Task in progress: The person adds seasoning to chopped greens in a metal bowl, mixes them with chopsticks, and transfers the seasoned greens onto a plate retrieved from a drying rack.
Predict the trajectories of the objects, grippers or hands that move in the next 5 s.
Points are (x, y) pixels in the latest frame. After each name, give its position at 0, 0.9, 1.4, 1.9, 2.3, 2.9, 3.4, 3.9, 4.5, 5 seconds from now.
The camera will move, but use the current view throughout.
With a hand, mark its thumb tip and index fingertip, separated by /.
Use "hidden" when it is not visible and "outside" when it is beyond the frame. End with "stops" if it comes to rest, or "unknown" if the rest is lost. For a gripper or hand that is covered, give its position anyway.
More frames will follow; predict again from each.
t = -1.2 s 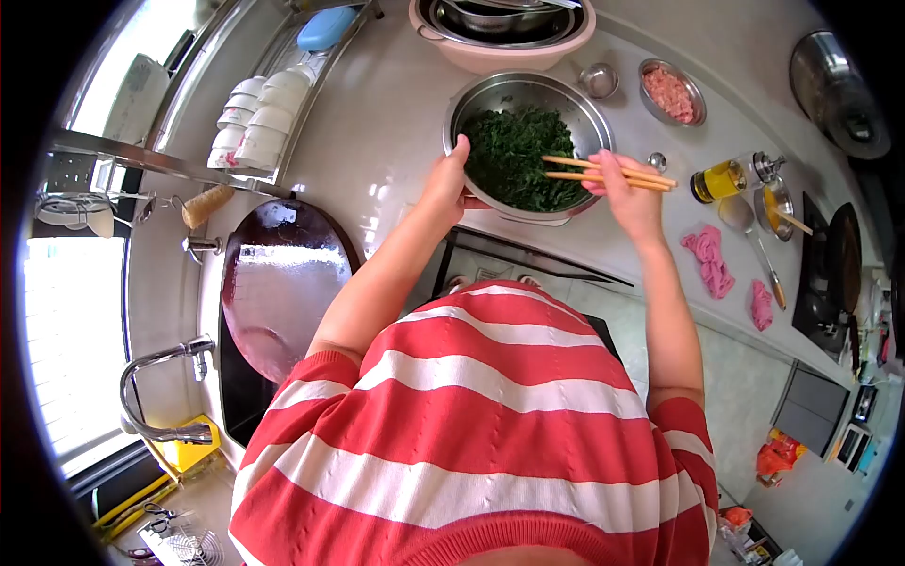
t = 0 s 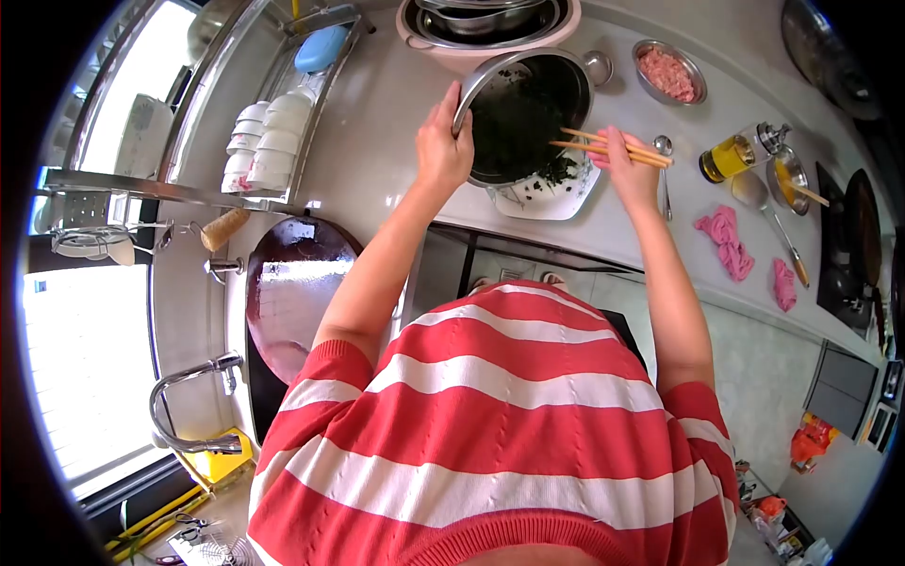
large steel mixing bowl: (525, 116) (537, 109) (518, 97) (528, 99) (520, 96) (506, 83) (521, 100) (503, 80) (488, 80) (494, 80)
pair of wooden chopsticks: (612, 147) (570, 143) (614, 190) (611, 140) (621, 174) (614, 167) (602, 158) (609, 184) (626, 163) (616, 134)
chopped dark greens: (518, 133) (526, 154) (518, 141) (530, 149) (526, 147) (522, 142) (530, 156) (533, 155) (540, 163) (540, 163)
left hand: (465, 111)/(457, 84) (481, 112)/(475, 82) (459, 103)/(449, 75) (464, 103)/(454, 76) (459, 98)/(453, 74) (437, 86)/(428, 61) (454, 98)/(447, 74) (436, 88)/(428, 62) (418, 89)/(408, 65) (425, 90)/(417, 71)
right hand: (611, 129)/(598, 133) (563, 126)/(552, 128) (615, 173)/(602, 174) (618, 122)/(603, 120) (626, 156)/(610, 156) (613, 146)/(598, 148) (604, 138)/(589, 139) (607, 167)/(597, 165) (637, 150)/(621, 148) (617, 116)/(604, 114)

